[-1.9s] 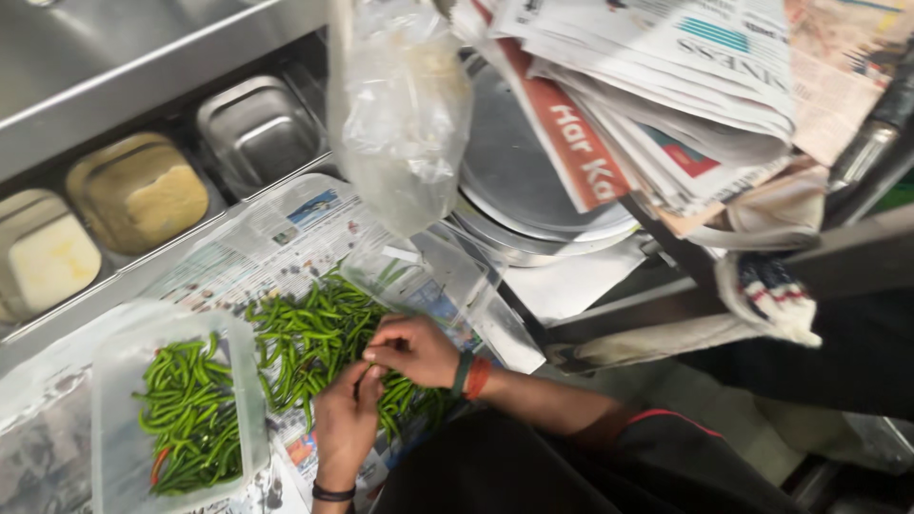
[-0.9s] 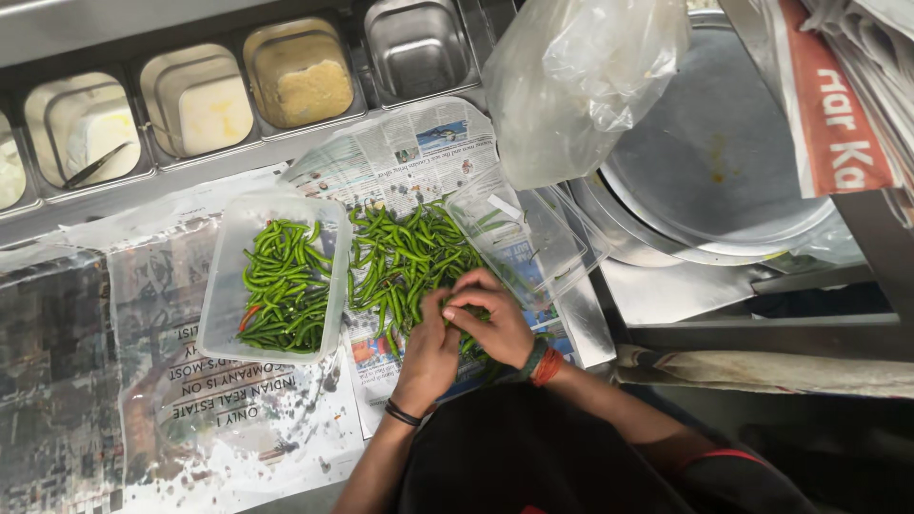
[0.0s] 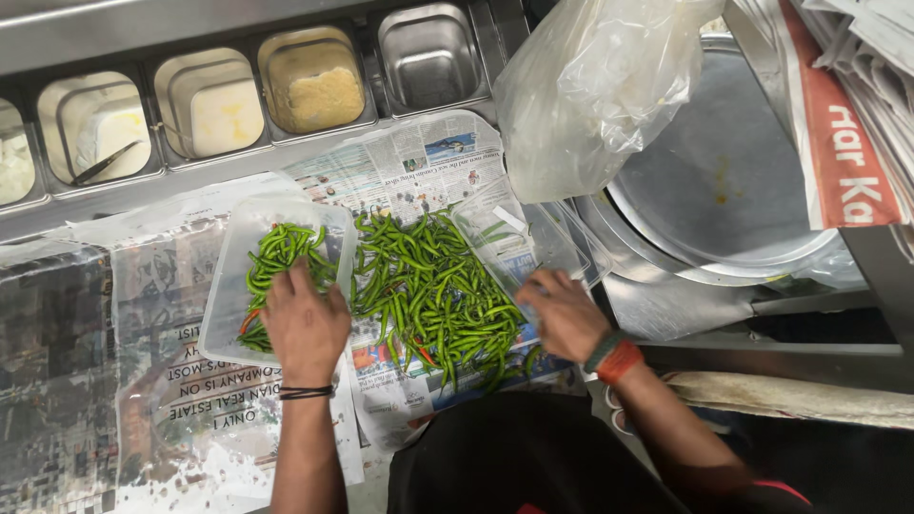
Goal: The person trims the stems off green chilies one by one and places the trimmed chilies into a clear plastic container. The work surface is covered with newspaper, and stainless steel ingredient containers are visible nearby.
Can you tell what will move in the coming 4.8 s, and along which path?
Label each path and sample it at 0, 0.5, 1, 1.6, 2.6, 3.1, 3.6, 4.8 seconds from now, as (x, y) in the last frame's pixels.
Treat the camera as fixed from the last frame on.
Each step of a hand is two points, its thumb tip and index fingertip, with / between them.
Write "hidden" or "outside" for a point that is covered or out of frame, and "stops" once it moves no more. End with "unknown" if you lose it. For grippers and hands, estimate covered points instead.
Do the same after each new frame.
small bunch of green chilies: hidden hidden (420, 284) (474, 311) (463, 303) (438, 312) (444, 302) (453, 315)
left hand: (334, 286)/(306, 261) (495, 325)/(494, 297) (439, 288)/(437, 288) (490, 325)/(482, 302) (467, 307)/(472, 314) (431, 295)/(440, 301) (458, 302)/(452, 302) (461, 326)/(455, 298)
right hand: (549, 325)/(522, 300) (566, 297)/(555, 286) (499, 310)/(500, 301) (489, 300)/(491, 299) (474, 301)/(476, 300) (480, 280)/(491, 286) (464, 324)/(472, 326) (477, 311)/(477, 302)

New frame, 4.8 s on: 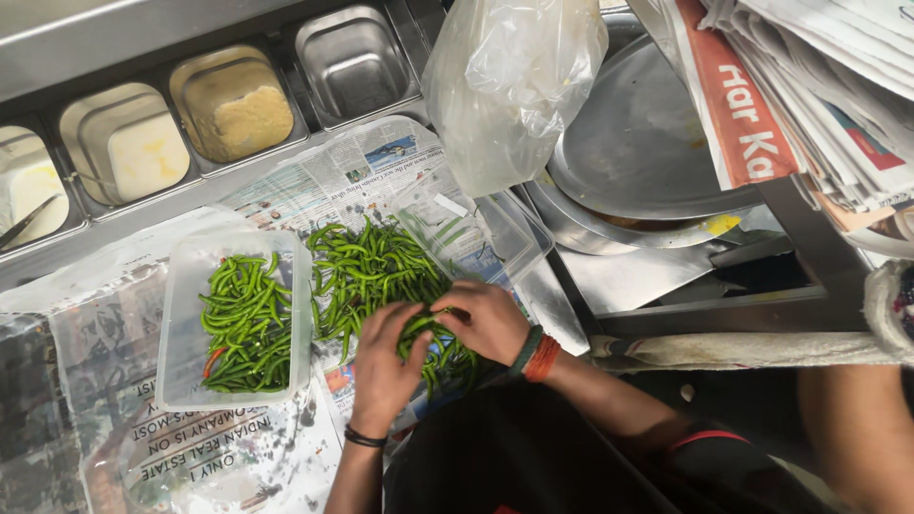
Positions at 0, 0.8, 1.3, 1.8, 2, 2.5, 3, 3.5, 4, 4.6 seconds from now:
small bunch of green chilies: (416, 327) (384, 309) (412, 332) (419, 347) (426, 344) (431, 330) (403, 326) (336, 284) (425, 303) (424, 323)
left hand: (425, 336)/(415, 309) (401, 309)/(407, 304) (427, 325)/(417, 320) (433, 345)/(425, 337) (441, 347)/(424, 347) (434, 336)/(426, 332) (407, 332)/(404, 336) (350, 302)/(355, 274) (429, 304)/(423, 299) (409, 325)/(415, 321)
right hand: (440, 319)/(438, 309) (436, 301)/(435, 309) (435, 321)/(442, 334) (423, 337)/(428, 331) (430, 332)/(433, 330) (441, 310)/(438, 311) (424, 306)/(447, 307) (423, 335)/(441, 329) (443, 281)/(431, 296) (449, 296)/(452, 327)

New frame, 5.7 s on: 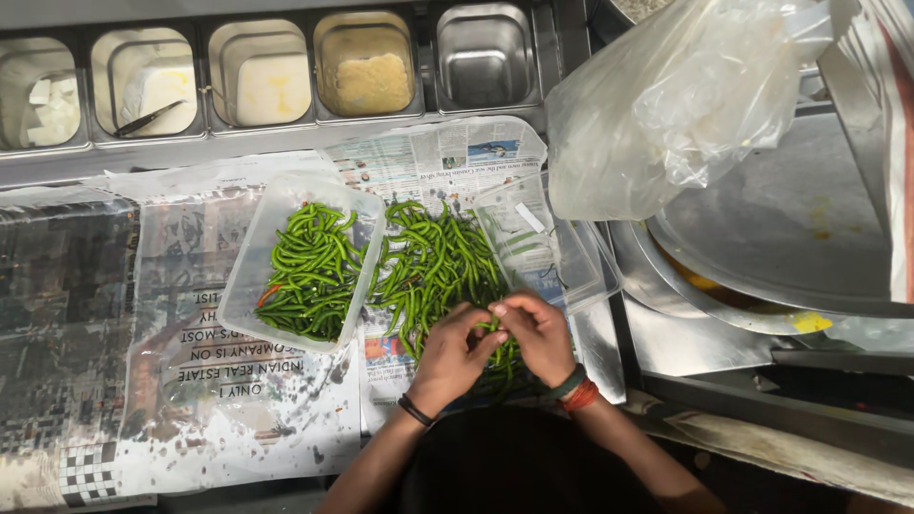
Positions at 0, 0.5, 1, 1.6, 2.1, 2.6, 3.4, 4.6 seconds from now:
small bunch of green chilies: (484, 326) (488, 316) (481, 324) (471, 316) (492, 319) (399, 324) (464, 324) (416, 320)
left hand: (501, 335)/(490, 322) (486, 326)/(485, 324) (492, 326)/(483, 325) (481, 318)/(487, 311) (506, 318)/(501, 326) (414, 317)/(413, 304) (478, 324)/(468, 316) (445, 304)/(430, 320)
right hand: (497, 308)/(493, 310) (514, 290)/(507, 301) (493, 303)/(488, 312) (504, 296)/(511, 297) (505, 301)/(509, 310) (499, 314)/(514, 315) (480, 296)/(480, 315) (486, 294)/(514, 313)

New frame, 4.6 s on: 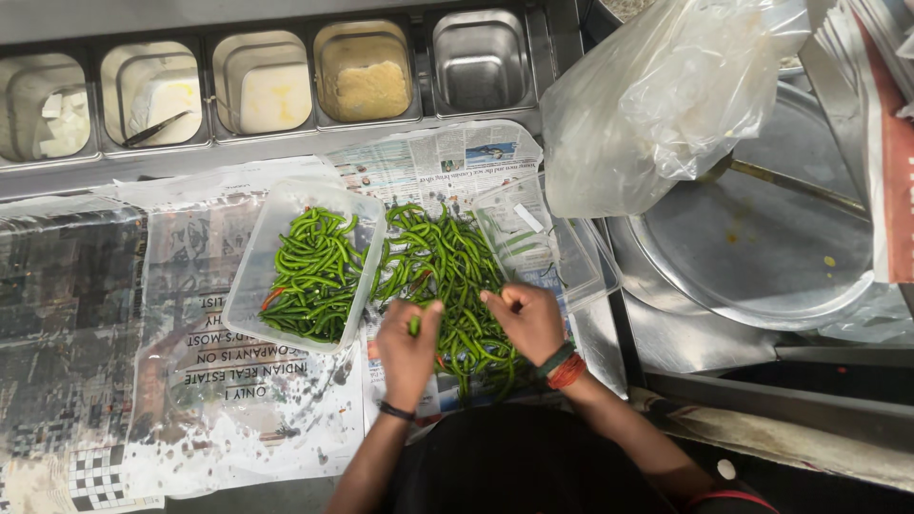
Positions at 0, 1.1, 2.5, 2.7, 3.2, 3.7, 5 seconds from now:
small bunch of green chilies: (416, 323) (439, 308) (429, 320) (438, 322) (460, 328) (442, 332) (461, 338)
left hand: (443, 306)/(429, 323) (465, 303)/(453, 313) (438, 325)/(444, 306) (451, 322)/(442, 313) (475, 328)/(466, 329) (452, 338)/(452, 328) (475, 345)/(463, 342)
right hand: (483, 296)/(512, 313) (478, 310)/(475, 322) (473, 298)/(491, 305) (462, 305)/(468, 305) (479, 304)/(483, 308) (466, 342)/(481, 338) (467, 321)/(476, 334)

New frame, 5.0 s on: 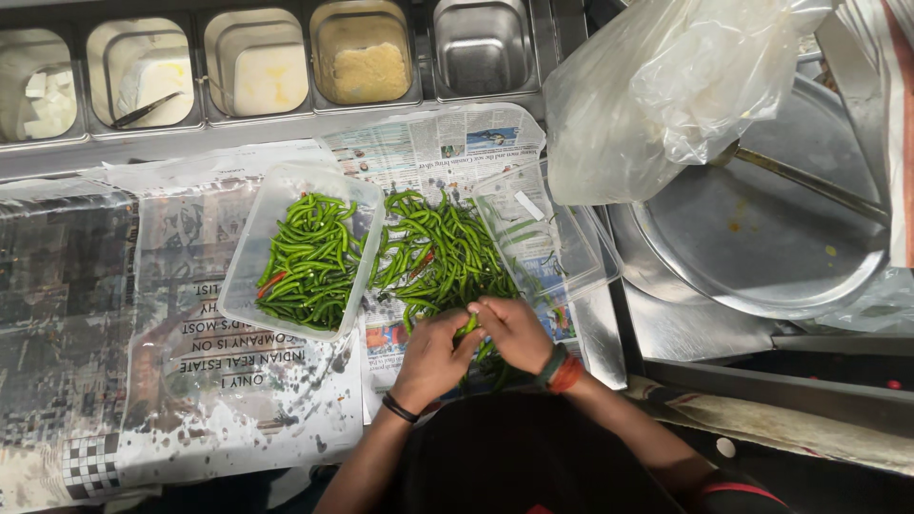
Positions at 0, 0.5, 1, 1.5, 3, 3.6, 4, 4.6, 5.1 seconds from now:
small bunch of green chilies: (466, 327) (310, 260) hidden hidden hidden hidden hidden hidden hidden
small bunch of green chilies: hidden hidden (462, 296) (453, 308) (488, 304) (479, 310) (478, 320) (500, 334) (313, 283)
left hand: (480, 334)/(468, 331) (338, 256)/(317, 243) (476, 303)/(469, 275) (471, 305)/(475, 294) (488, 298)/(483, 294) (475, 311)/(470, 294) (482, 305)/(470, 308) (490, 329)/(487, 324) (339, 276)/(320, 261)
right hand: (472, 311)/(480, 323) (444, 271)/(450, 252) (480, 294)/(479, 285) (509, 290)/(504, 281) (504, 286)/(501, 299) (500, 302)/(488, 305) (490, 318)/(487, 317) (500, 300)/(500, 315) (475, 240)/(479, 230)

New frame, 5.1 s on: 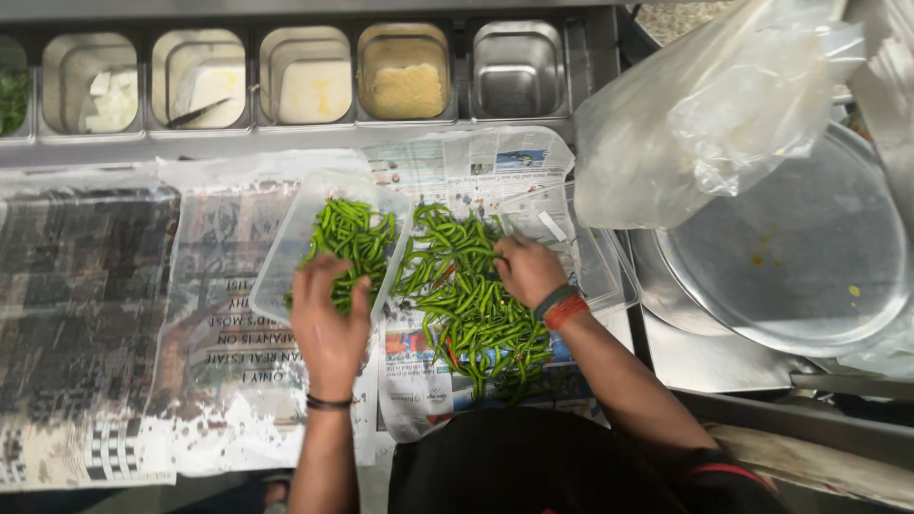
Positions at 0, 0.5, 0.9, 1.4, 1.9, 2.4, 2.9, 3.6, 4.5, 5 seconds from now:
small bunch of green chilies: hidden (477, 323) (458, 313) (477, 302) (489, 334) (419, 311) (487, 329) (431, 293) (485, 320) (452, 284)
left hand: (364, 282)/(349, 266) (495, 332)/(492, 325) (472, 312)/(475, 305) (485, 298)/(486, 286) (505, 331)/(488, 338) (437, 307)/(435, 307) (493, 324)/(493, 321) (450, 289)/(444, 275) (501, 325)/(504, 330) (471, 288)/(473, 280)
right hand: (496, 256)/(501, 248) (502, 336)/(513, 337) (499, 269)/(503, 259) (499, 315)/(502, 302) (510, 301)/(514, 330) (487, 282)/(493, 282) (502, 300)/(513, 322) (480, 281)/(484, 280) (501, 308)/(514, 315) (509, 305)/(516, 297)

